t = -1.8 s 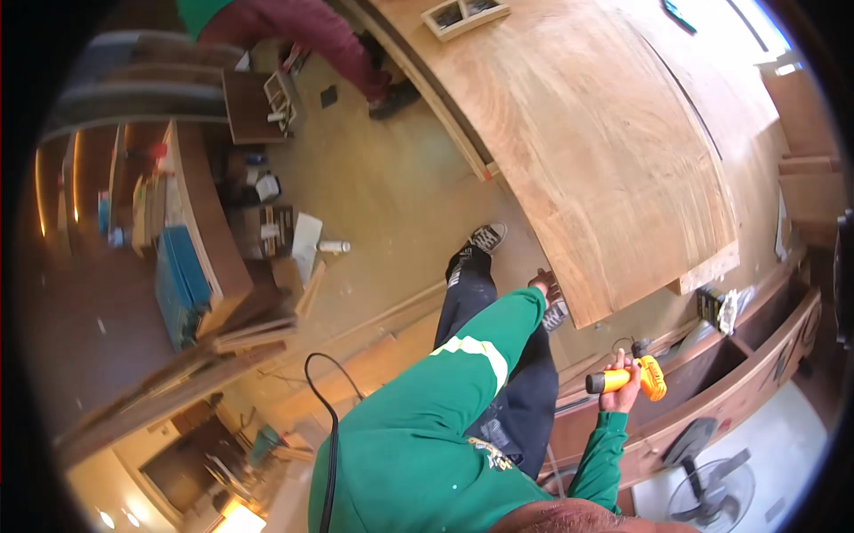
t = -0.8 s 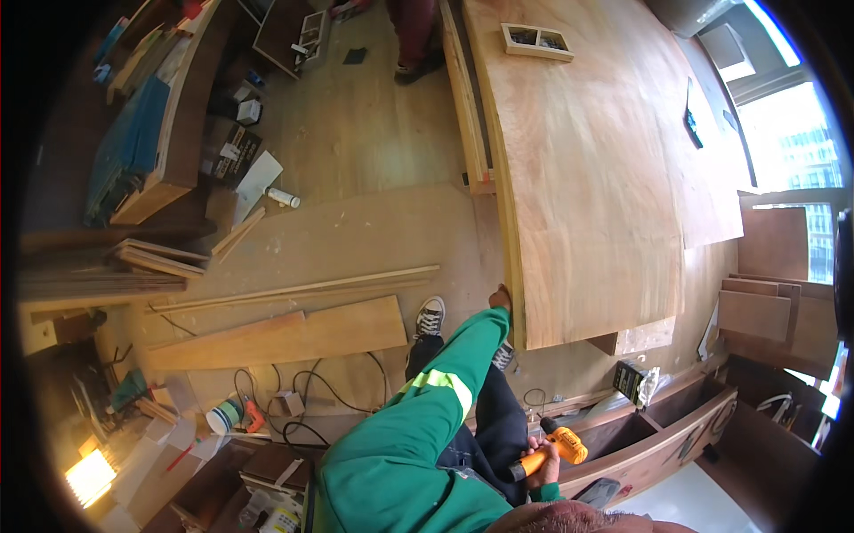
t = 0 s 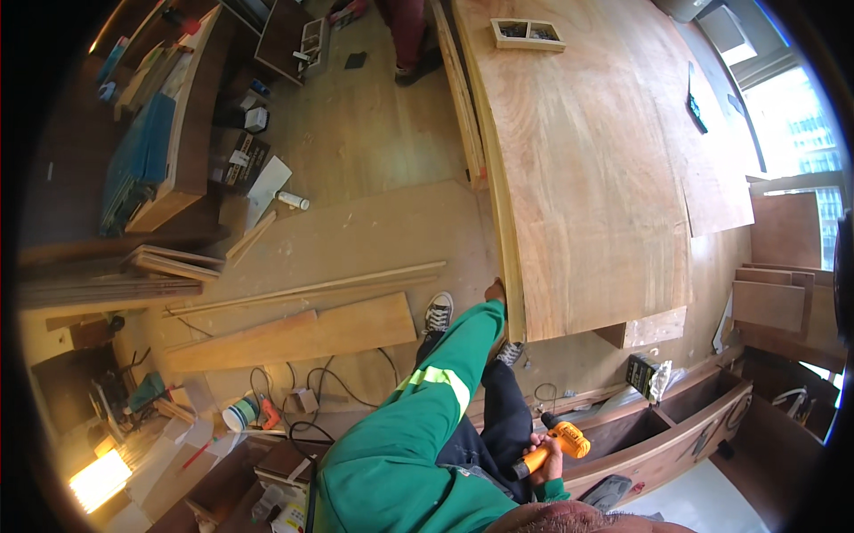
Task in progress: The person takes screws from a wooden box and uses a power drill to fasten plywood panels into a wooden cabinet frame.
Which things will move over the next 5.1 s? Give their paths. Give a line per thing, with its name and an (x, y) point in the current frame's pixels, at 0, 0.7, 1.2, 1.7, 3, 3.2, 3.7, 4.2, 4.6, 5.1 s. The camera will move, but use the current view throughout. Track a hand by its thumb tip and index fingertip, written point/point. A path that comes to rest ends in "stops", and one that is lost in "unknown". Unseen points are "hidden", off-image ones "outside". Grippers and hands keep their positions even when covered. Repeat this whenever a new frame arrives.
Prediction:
yellow-orange cordless drill: (559, 444) (571, 444) (600, 422) (624, 435) (578, 440) (561, 448) (560, 453) (560, 472) (551, 453) (459, 423)
left hand: (500, 276)/(505, 285) (487, 280)/(496, 289) (479, 308)/(488, 298) (530, 296)/(542, 286) (545, 331)/(558, 347) (524, 347)/(538, 364) (536, 344)/(550, 361) (566, 365)/(574, 378) (539, 343)/(548, 356) (427, 315)/(434, 326)
right hand: (550, 438)/(545, 439) (561, 440)/(554, 442) (575, 435)/(576, 416) (583, 454)/(584, 429) (590, 461)/(595, 443) (572, 469)/(580, 450) (556, 475)/(565, 458) (549, 491)/(562, 473) (542, 478)/(551, 455) (473, 458)/(478, 432)

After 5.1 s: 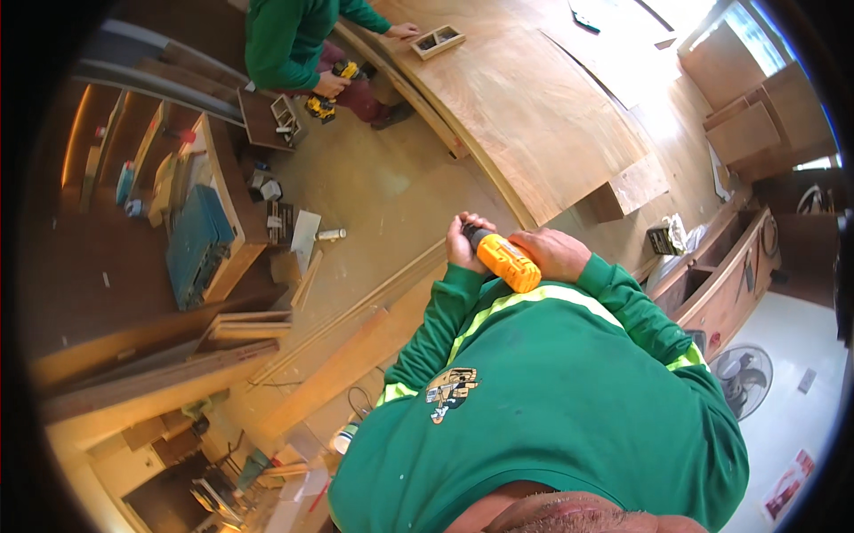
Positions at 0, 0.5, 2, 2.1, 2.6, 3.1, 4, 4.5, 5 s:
yellow-orange cordless drill: (506, 261) (510, 262) (497, 249) (499, 252) (497, 252) (503, 246) (509, 242) stops
left hand: (459, 214)/(465, 216) (468, 213)/(475, 217) (442, 233)/(448, 236) (441, 236)/(447, 238) (451, 219)/(459, 221) (457, 210)/(464, 214) (463, 207)/(470, 211) stops
right hand: (519, 266)/(514, 249) (528, 271)/(522, 250) (515, 245)/(499, 229) (523, 237)/(500, 217) (608, 354)/(544, 374) (582, 217)/(570, 197) (589, 205)/(581, 187) (584, 203)/(576, 183) (583, 206)/(575, 183)

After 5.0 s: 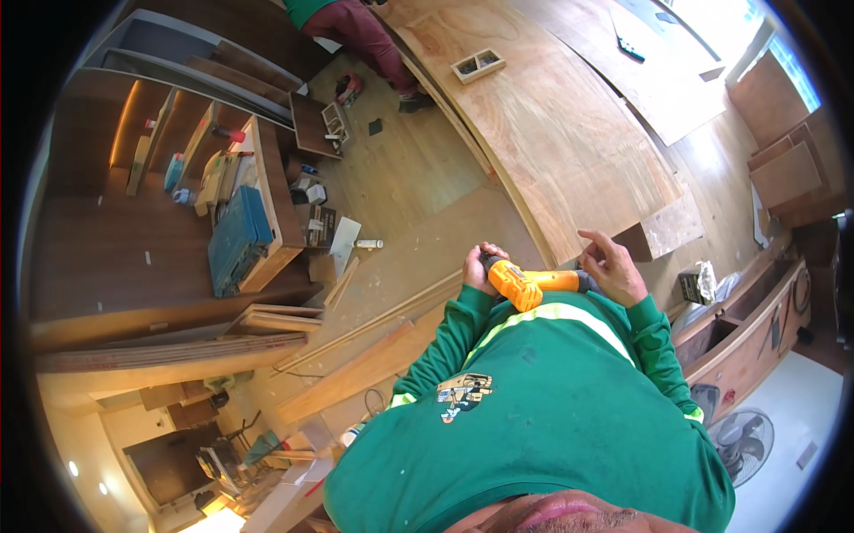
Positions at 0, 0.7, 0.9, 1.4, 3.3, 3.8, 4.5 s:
yellow-orange cordless drill: (520, 282) (525, 280) (534, 271) (549, 295) (508, 325) stops
left hand: (480, 244)/(486, 249) (478, 249)/(488, 253) (479, 247)/(489, 248) (490, 293)/(495, 291) (472, 286)/(476, 290) (470, 281)/(476, 287) (466, 300)/(476, 302)
right hand: (588, 259)/(583, 234) (582, 249)/(572, 228) (578, 241)/(567, 221) (563, 252)/(545, 238) (514, 322)/(518, 313) (511, 320)/(514, 309) (502, 321)/(509, 316)

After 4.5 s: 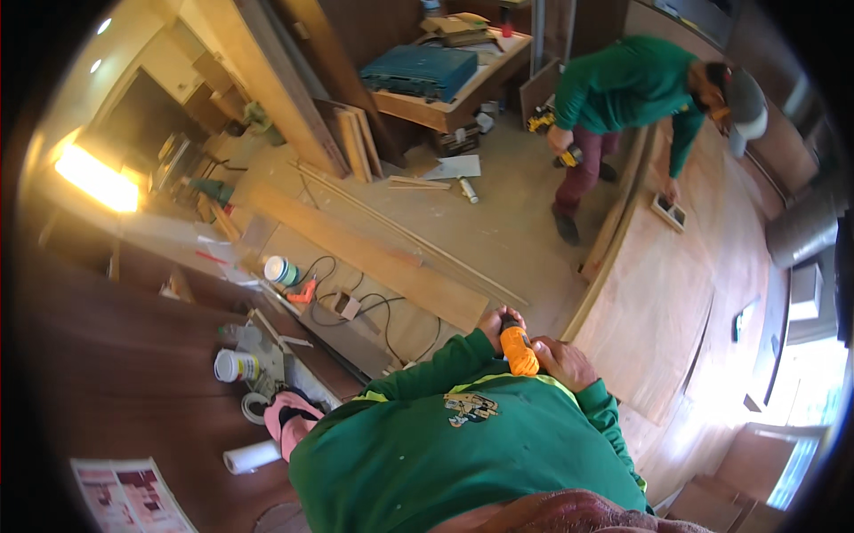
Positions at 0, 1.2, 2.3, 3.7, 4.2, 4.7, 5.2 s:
left hand: (505, 305)/(511, 314) (503, 301)/(512, 311) (526, 303)/(527, 314) (492, 311)/(501, 318) (510, 300)/(517, 308) (505, 296)/(512, 307) (509, 287)/(510, 298)
right hand: (538, 345)/(534, 347) (537, 345)/(533, 346) (550, 354)/(544, 355) (529, 343)/(526, 347) (543, 341)/(539, 343) (531, 342)/(527, 339) (674, 410)/(658, 363)

